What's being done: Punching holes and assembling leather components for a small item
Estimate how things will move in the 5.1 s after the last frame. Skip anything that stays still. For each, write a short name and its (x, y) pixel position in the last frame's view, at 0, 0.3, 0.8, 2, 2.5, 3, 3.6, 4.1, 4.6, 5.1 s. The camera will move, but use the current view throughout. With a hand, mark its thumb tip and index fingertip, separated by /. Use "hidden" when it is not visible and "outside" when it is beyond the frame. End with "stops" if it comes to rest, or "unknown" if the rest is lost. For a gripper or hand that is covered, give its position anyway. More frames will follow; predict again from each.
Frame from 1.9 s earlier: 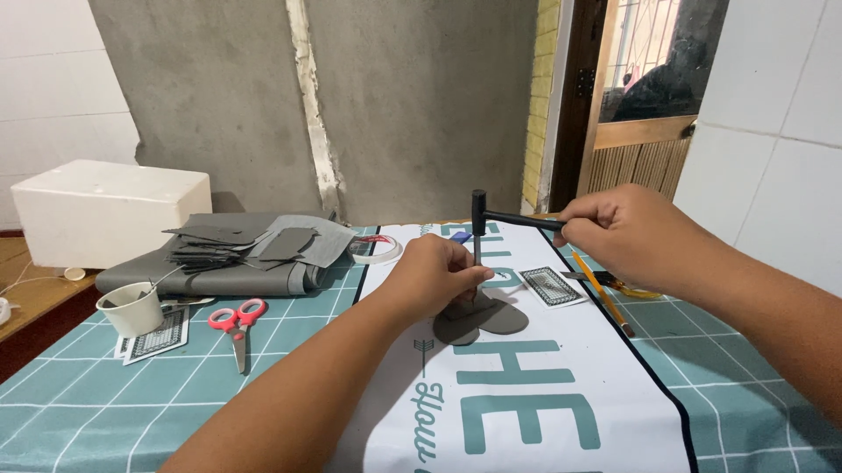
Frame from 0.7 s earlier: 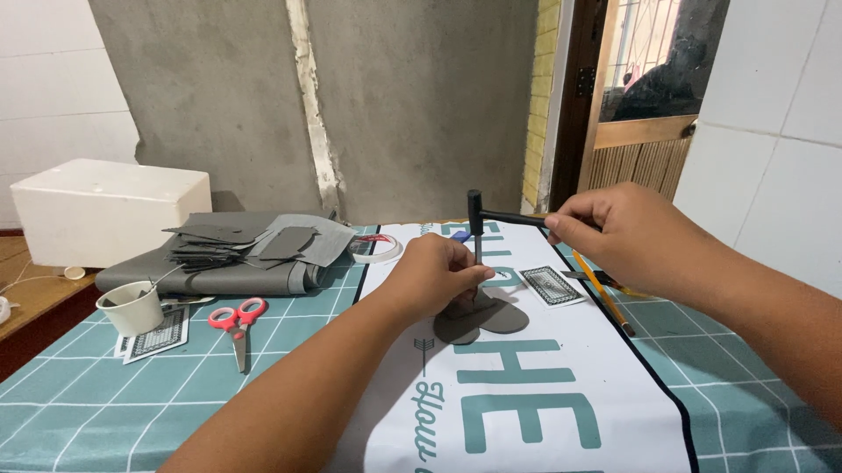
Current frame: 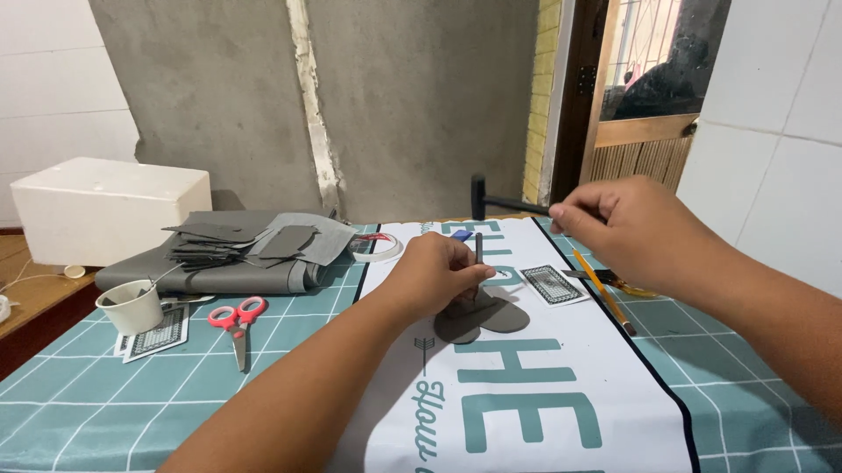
small black hammer: (518, 205) (517, 215) (520, 215) (519, 217) (521, 216) (522, 218) (523, 219) (522, 218) (524, 217) (521, 175)
left hand: (496, 270)/(466, 291) (495, 270)/(467, 291) (495, 270)/(467, 292) (486, 272)/(480, 282) (485, 272)/(480, 282) (493, 271)/(467, 292) stops
right hand: (555, 210)/(555, 240) (554, 216)/(556, 252) (554, 217)/(562, 255) (575, 220)/(561, 245) (581, 220)/(562, 238) (747, 8)/(710, 103) (567, 233)/(565, 256) (567, 231)/(545, 236) (570, 229)/(549, 241) (580, 190)/(581, 222)

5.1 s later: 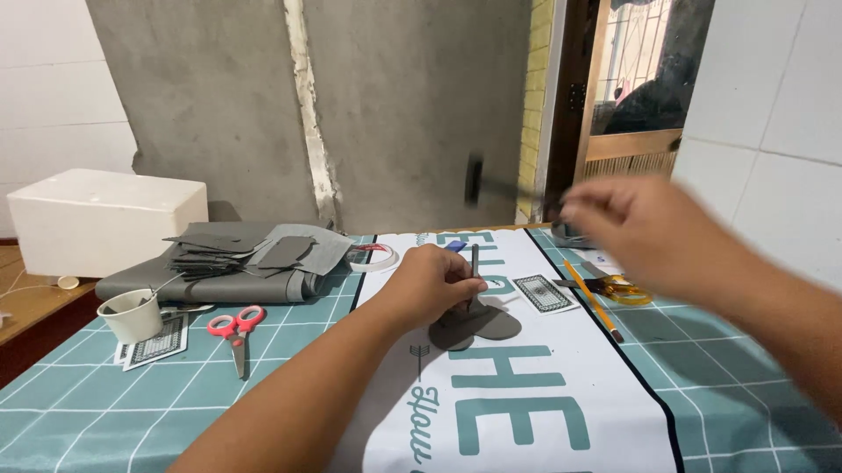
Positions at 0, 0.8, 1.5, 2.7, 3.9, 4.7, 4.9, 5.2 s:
small black hammer: (514, 191) (513, 234) (517, 236) (516, 228) (528, 285) (514, 232) stops
right hand: (570, 205)/(572, 235) (559, 248)/(543, 253) (561, 252)/(541, 261) (563, 241)/(570, 279) (585, 266)/(580, 287) (559, 243)/(562, 278) stops

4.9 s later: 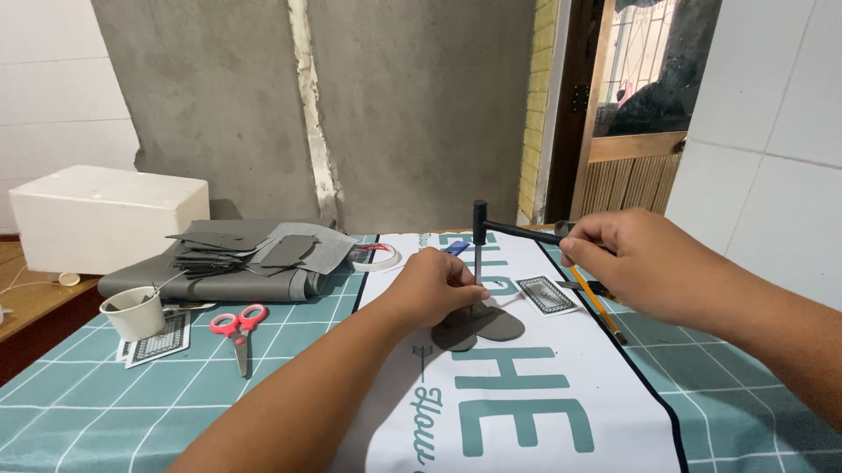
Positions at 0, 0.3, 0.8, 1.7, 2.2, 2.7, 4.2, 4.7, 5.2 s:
small black hammer: (520, 233) (520, 231) (539, 221) (523, 231) (536, 256) (521, 223) (522, 221) (570, 91) (529, 239)
right hand: (564, 242)/(569, 278) (564, 244)/(571, 279) (594, 222)/(587, 263) (572, 241)/(570, 276) (585, 246)/(584, 282) (575, 237)/(567, 267) (573, 234)/(570, 264) (625, 174)/(600, 206) (580, 244)/(574, 267)

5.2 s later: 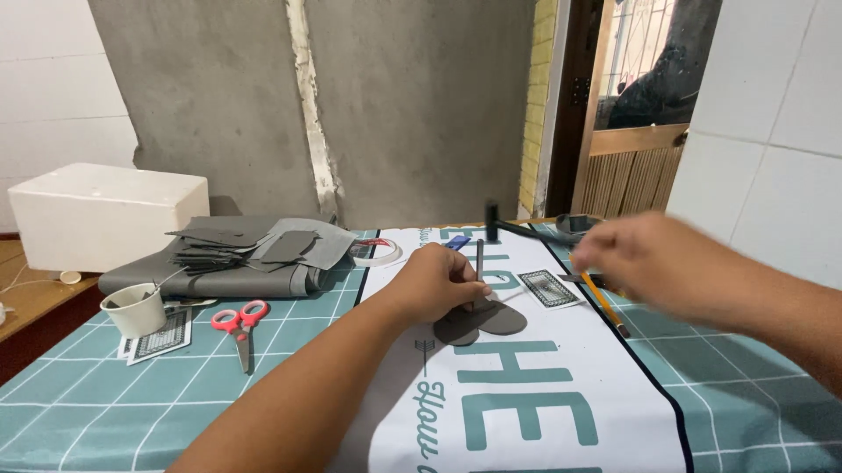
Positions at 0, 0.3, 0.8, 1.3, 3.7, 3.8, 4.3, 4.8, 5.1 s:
small black hammer: (531, 233) hidden hidden hidden hidden (620, 22) (527, 225) (530, 230) hidden
right hand: (584, 238)/(577, 261) (769, 36)/(752, 88) (792, 17)/(755, 42) outside/(772, 22) (762, 75)/(769, 108) (663, 78)/(651, 121) (580, 242)/(581, 276) (590, 240)/(590, 262) (788, 13)/(761, 22)

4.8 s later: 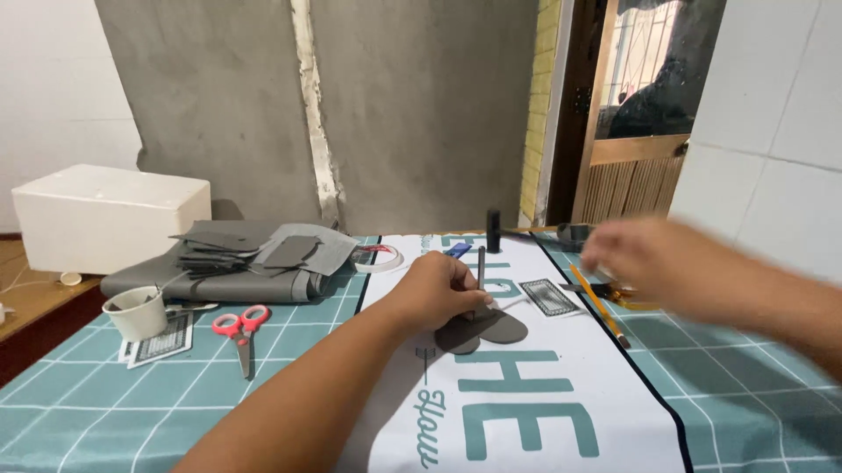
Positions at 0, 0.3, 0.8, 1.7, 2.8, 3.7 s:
small black hammer: (534, 235) hidden hidden (570, 119) (536, 224) hidden
right hand: (594, 246)/(594, 268) (792, 27)/(765, 35) (765, 116)/(742, 137) (638, 162)/(620, 188) (593, 241)/(586, 266) (651, 178)/(644, 200)

